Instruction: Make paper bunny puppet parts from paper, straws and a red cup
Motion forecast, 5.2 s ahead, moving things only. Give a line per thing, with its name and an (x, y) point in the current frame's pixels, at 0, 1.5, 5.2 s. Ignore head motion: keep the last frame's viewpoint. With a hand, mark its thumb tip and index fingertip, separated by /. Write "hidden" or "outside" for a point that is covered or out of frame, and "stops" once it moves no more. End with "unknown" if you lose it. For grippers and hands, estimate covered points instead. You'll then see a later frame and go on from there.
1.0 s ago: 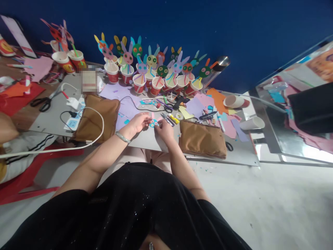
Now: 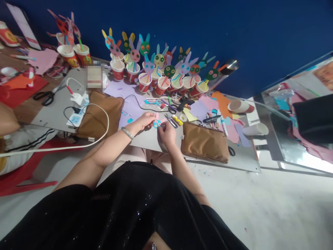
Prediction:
blue paper bunny head: (157, 124) hidden (137, 113)
black hot glue gun: (184, 102) (185, 99) (194, 109)
left hand: (157, 121)/(156, 118) (150, 108)/(151, 99) (160, 119)/(158, 119)
right hand: (159, 127)/(161, 125) (179, 103)/(183, 101) unknown

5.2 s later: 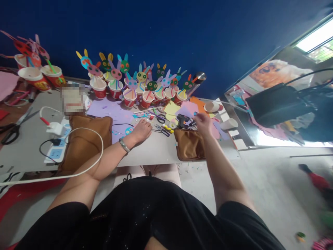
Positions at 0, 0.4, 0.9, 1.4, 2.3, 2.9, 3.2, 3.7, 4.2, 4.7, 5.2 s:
green straw: hidden hidden (157, 113) (154, 108) (155, 121) (147, 128) (145, 127) (144, 126) (144, 126) (145, 128) (145, 134)
purple straw with white wrapper end: hidden hidden hidden (144, 114) (142, 112) (141, 113) (138, 111) (137, 111) (138, 110) (143, 114) (149, 117)
white paper-wrapped straw: hidden hidden hidden hidden hidden hidden (149, 110) (146, 111) (156, 100) (159, 109) (149, 118)
left hand: (151, 132)/(150, 131) (151, 132)/(150, 131) (155, 129)/(154, 126) (142, 112)/(147, 118) (151, 117)/(151, 119) (146, 116)/(148, 119) (143, 115)/(145, 118) (142, 114)/(144, 117) (142, 113)/(144, 117) (149, 114)/(152, 116) (155, 117)/(158, 117)

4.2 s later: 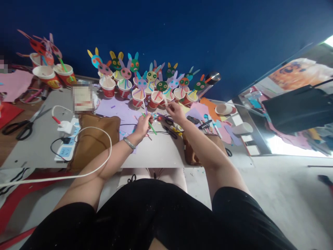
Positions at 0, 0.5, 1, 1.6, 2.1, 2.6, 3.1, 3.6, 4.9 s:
green straw: (152, 128) (152, 129) (153, 136) (154, 135) (159, 134) (159, 127) (157, 126) (157, 124) (158, 127)
purple straw with white wrapper end: (146, 111) (151, 115) (157, 118) (154, 116) (154, 118) (157, 114) (157, 115) (157, 116) (162, 117)
white paper-wrapped straw: (165, 101) (170, 112) (160, 121) (158, 113) (159, 112) (165, 110) (165, 110) (165, 112) (168, 112)
left hand: (150, 114)/(152, 118) (157, 115)/(161, 117) (164, 119)/(167, 119) (162, 117)/(160, 121) (163, 119)/(165, 123) (165, 121)/(165, 128) (165, 118)/(166, 126) (164, 121)/(162, 126) (163, 118)/(157, 128)
right hand: (167, 106)/(165, 106) (165, 115)/(169, 118) (155, 124)/(158, 127) (153, 127)/(155, 132) (158, 127)/(158, 135) (160, 125)/(160, 133) (159, 126)/(156, 132) (157, 126)/(158, 135) (159, 124)/(157, 131)

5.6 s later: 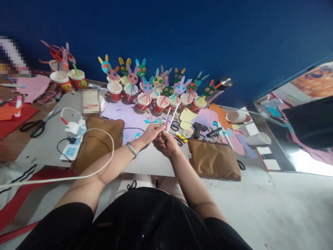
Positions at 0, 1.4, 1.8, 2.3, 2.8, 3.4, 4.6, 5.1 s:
purple straw with white wrapper end: (167, 122) (166, 122) (166, 121) (163, 122) (162, 121) stops
white paper-wrapped straw: (173, 117) (173, 118) (173, 118) (171, 117) (170, 118) (172, 118) (165, 115) (168, 114)
left hand: (167, 125)/(158, 134) (167, 126)/(159, 134) (167, 126)/(159, 133) (168, 125)/(161, 131) (169, 127)/(165, 133) (169, 128)/(170, 133) (165, 124)/(169, 125) (169, 127)/(168, 128)
right hand: (162, 129)/(160, 136) (161, 133)/(160, 137) (160, 133)/(159, 136) (162, 130)/(160, 140) (161, 131)/(156, 142) (162, 131)/(157, 144) (163, 129)/(159, 136) (162, 130)/(160, 138)

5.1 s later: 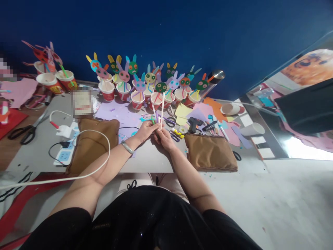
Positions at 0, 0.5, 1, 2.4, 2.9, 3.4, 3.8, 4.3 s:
white paper-wrapped straw: (162, 110) (163, 111) (162, 112) (167, 112) stops
left hand: (164, 124)/(163, 125) (160, 122)/(157, 126) (163, 121)/(160, 124) (160, 121)/(160, 119) (158, 122)/(161, 122) (161, 118)/(161, 121) (157, 120)/(155, 124) (141, 135)/(142, 129)

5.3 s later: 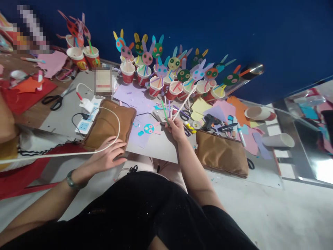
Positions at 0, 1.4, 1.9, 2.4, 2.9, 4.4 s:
white paper-wrapped straw: (184, 103) (189, 104) (189, 104) (185, 104) (180, 103) (170, 102)
left hand: (126, 156)/(125, 154) (160, 115)/(161, 116) (171, 111)/(167, 112) (174, 111)/(167, 117) (168, 112)/(169, 114) (170, 111)/(166, 111)

